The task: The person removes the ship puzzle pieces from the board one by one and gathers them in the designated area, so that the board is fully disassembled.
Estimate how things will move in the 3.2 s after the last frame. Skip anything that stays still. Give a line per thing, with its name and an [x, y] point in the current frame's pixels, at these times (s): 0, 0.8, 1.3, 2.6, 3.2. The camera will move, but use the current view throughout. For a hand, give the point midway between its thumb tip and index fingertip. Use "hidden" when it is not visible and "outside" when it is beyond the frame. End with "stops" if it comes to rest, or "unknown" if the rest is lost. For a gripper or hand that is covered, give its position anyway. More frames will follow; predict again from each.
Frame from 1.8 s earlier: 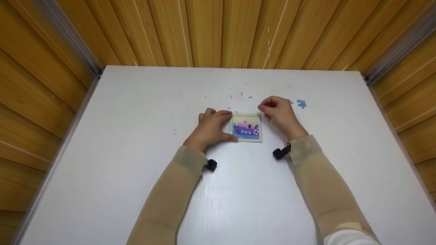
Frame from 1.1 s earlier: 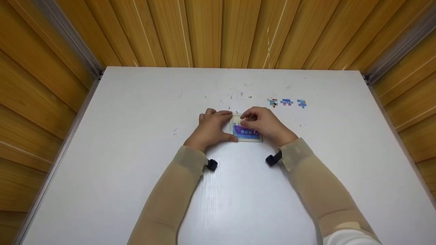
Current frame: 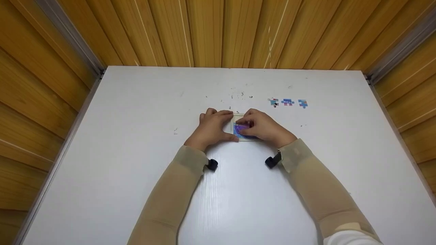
purple ship bow puzzle piece: [238, 128] [239, 128] [241, 127] [243, 118] [252, 116]
right hand: [241, 129] [242, 130] [243, 130] [247, 121] [258, 118]

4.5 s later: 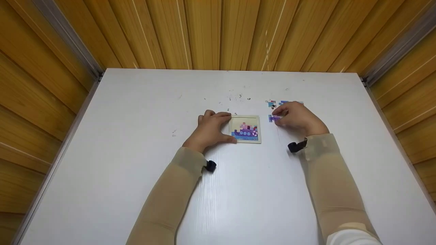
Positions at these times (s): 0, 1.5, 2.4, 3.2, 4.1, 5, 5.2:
right hand: [278, 121] [251, 127] [248, 127] stops

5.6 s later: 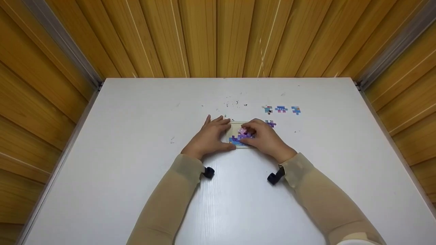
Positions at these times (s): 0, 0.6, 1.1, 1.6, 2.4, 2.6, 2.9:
pink ship cabin puzzle piece: [243, 133] [243, 132] [246, 129] [273, 117] [284, 122] stops
right hand: [244, 136] [245, 135] [251, 125] [278, 114] [288, 119] stops

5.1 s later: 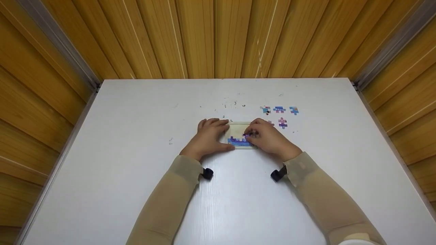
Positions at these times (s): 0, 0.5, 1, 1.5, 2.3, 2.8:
purple ship stern puzzle piece: [249, 135] [249, 135] [248, 135] [249, 135] [253, 130] [274, 117]
right hand: [248, 138] [248, 137] [249, 137] [248, 137] [253, 132] [274, 121]

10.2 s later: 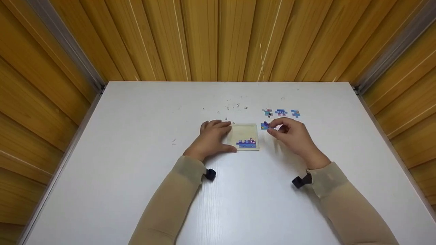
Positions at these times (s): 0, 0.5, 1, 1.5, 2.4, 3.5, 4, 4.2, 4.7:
blue sea corner puzzle piece: [266, 126] [274, 124] [275, 127] [272, 131] [272, 138] [272, 139] [270, 137] hidden hidden
right hand: [273, 132] [280, 127] [279, 130] [279, 133] [278, 142] [279, 143] [268, 139] [264, 136] [254, 134]

